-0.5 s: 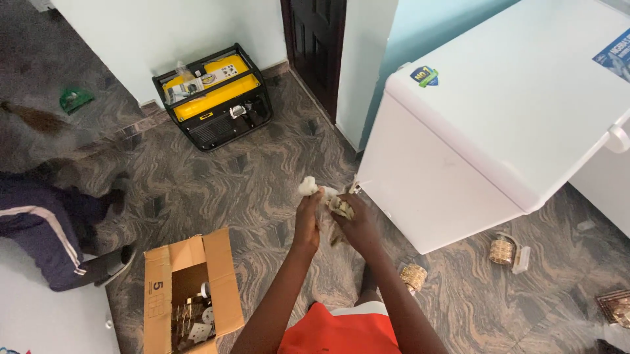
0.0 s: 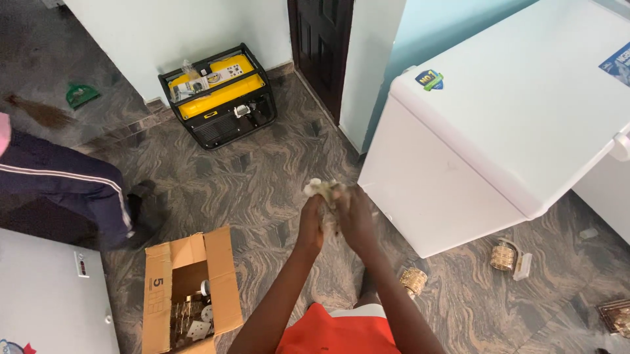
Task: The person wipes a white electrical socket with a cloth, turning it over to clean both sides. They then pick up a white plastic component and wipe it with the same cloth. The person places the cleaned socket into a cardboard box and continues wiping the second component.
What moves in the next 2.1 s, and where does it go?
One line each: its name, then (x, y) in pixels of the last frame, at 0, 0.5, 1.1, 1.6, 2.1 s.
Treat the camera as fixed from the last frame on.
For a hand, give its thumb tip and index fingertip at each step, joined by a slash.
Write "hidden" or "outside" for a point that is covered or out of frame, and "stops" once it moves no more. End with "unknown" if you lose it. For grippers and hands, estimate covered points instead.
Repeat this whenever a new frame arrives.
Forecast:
white electrical socket fitting: (321, 194) (323, 198) (318, 199) (324, 204) (340, 205)
dirty beige cloth: (338, 197) (349, 208) (348, 213) (360, 213) (374, 216)
left hand: (318, 196)/(327, 196) (321, 194)/(327, 193) (309, 191)/(315, 188) (312, 192)/(321, 188) (330, 194)/(340, 189)
right hand: (340, 199)/(344, 190) (344, 206)/(352, 195) (343, 208)/(350, 201) (355, 209)/(360, 201) (366, 213)/(369, 206)

